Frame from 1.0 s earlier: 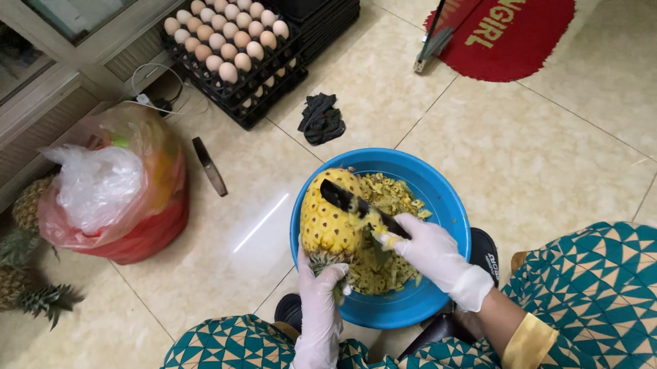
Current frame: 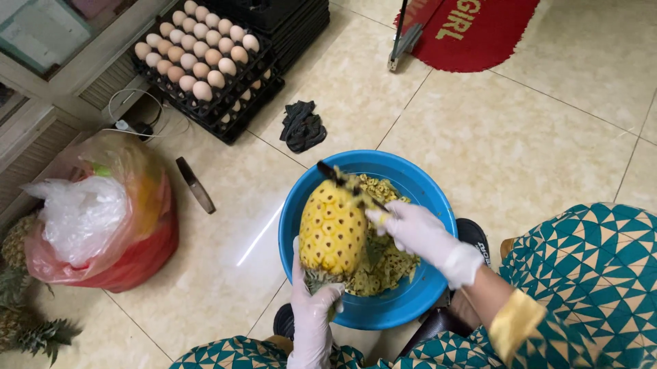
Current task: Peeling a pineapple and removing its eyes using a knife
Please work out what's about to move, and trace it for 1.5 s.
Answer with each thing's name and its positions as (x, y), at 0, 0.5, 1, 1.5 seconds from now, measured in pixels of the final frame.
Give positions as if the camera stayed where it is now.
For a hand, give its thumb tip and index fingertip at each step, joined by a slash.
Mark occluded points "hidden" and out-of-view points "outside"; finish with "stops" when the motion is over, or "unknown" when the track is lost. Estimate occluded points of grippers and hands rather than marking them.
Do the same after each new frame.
peeled yellow pineapple: (333, 232) (319, 226) (315, 222) (304, 225)
black-bladed knife with wooden handle: (368, 199) (402, 243) (393, 228) (371, 258)
left hand: (340, 288)/(297, 241) (323, 272)/(316, 262) (319, 268)/(318, 267) (313, 266)/(313, 265)
right hand: (368, 213)/(381, 232) (398, 223)/(380, 265) (398, 251)/(395, 258) (379, 275)/(390, 274)

